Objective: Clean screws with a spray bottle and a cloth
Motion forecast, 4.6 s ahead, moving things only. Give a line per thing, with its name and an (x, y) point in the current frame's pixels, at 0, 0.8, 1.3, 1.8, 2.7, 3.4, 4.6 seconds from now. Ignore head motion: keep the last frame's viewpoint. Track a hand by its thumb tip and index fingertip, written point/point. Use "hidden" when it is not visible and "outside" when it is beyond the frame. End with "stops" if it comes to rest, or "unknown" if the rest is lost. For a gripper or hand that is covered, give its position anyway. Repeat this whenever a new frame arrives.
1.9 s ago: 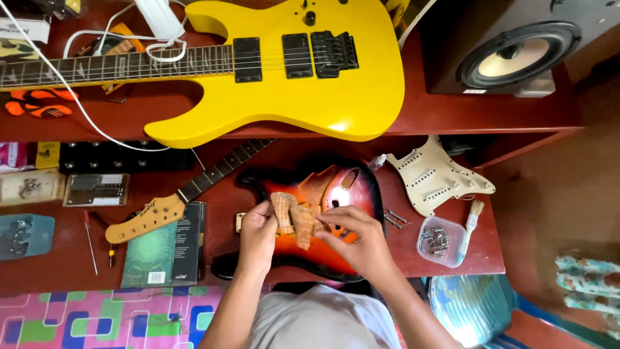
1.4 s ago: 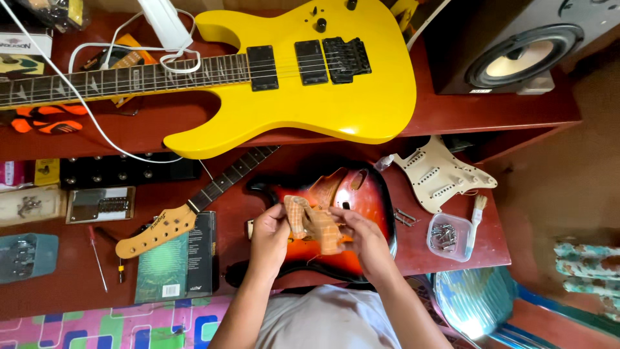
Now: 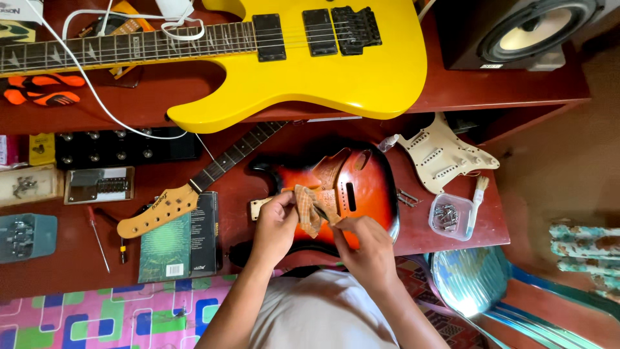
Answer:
orange-brown cloth: (312, 210) (384, 225) (449, 215) (441, 210) (420, 213) (425, 219) (428, 215)
left hand: (302, 203)/(312, 200) (382, 215)/(387, 217) (444, 211)/(443, 204) (431, 212)/(424, 198) (413, 216)/(411, 193) (416, 218)/(413, 196) (419, 214)/(418, 208)
right hand: (337, 228)/(340, 230) (399, 232)/(399, 213) (466, 223)/(465, 213) (465, 222)/(461, 215) (434, 226)/(434, 212) (445, 228)/(446, 217) (451, 220)/(451, 215)

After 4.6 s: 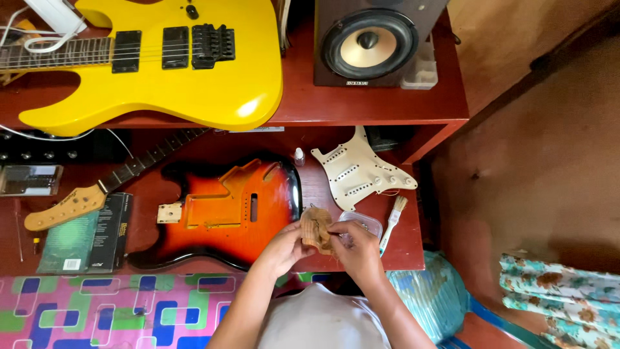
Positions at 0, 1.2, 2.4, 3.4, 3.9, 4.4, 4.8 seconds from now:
orange-brown cloth: (318, 231) (302, 197) (304, 217) (320, 209) (360, 215) (374, 275) hidden
left hand: (315, 230)/(319, 223) (298, 200)/(295, 171) (298, 213)/(293, 190) (302, 186)/(305, 189) (322, 202)/(322, 202) (302, 214)/(306, 203) (316, 227)/(311, 209)
right hand: (333, 238)/(329, 232) (317, 215)/(311, 200) (317, 233)/(321, 214) (340, 208)/(342, 194) (381, 232)/(379, 216) (381, 252)/(368, 255) (360, 256)/(349, 257)

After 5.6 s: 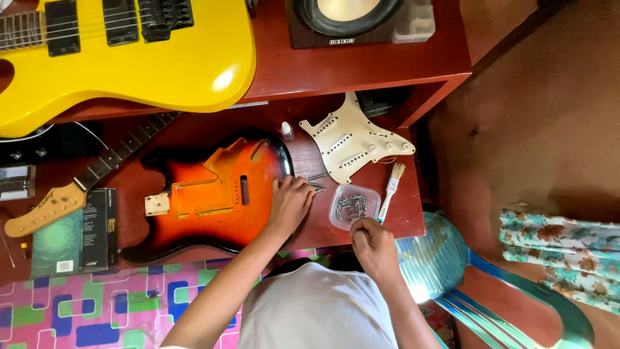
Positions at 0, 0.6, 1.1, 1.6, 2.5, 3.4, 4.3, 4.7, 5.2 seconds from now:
orange-brown cloth: hidden (360, 243) (307, 271) (309, 236) (304, 154) stops
bunch of long metal screws: (317, 183) (317, 183) (317, 183) (317, 183) (317, 183) (311, 189) (311, 190) (324, 195) (346, 196)
left hand: (313, 192)/(311, 196) (301, 184)/(306, 187) (302, 271)/(315, 255) (302, 241)/(308, 222) (289, 176)/(274, 153) (290, 192)/(295, 186) (302, 197)/(301, 191) (310, 200)/(314, 200) (294, 191)/(292, 192)
right hand: (359, 236)/(349, 238) (362, 225)/(346, 223) (305, 263)/(296, 256) (311, 263)/(309, 257) (315, 146)/(313, 134) (322, 195)/(320, 188) (315, 199)/(319, 191) (328, 206)/(330, 198) (349, 207)/(353, 198)

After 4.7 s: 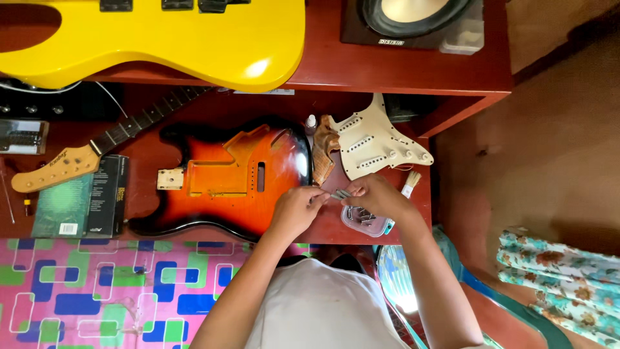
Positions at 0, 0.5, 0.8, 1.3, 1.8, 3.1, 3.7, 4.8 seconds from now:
bunch of long metal screws: (340, 195) (359, 199) (367, 204) (370, 214) (370, 213) (144, 241) (23, 249) hidden
left hand: (328, 197)/(331, 198) (314, 187)/(311, 188) (333, 197)/(327, 191) (368, 219)/(366, 213) (368, 213)/(368, 208) (117, 239)/(131, 232) outside outside
right hand: (343, 206)/(345, 199) (363, 210)/(366, 202) (372, 213)/(376, 205) (369, 226)/(375, 218) (370, 224)/(375, 213) (150, 222)/(163, 206) (1, 266)/outside outside

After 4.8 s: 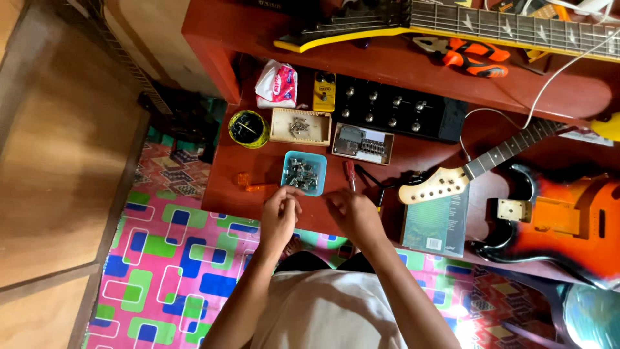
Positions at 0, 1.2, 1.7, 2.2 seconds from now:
bunch of long metal screws: hidden (333, 182) (545, 224) (607, 237)
left hand: (289, 203)/(305, 196) (333, 183)/(337, 182) (546, 215)/(554, 218) (607, 228)/(611, 233)
right hand: (326, 204)/(323, 200) (344, 175)/(344, 171) (569, 225)/(573, 217) outside

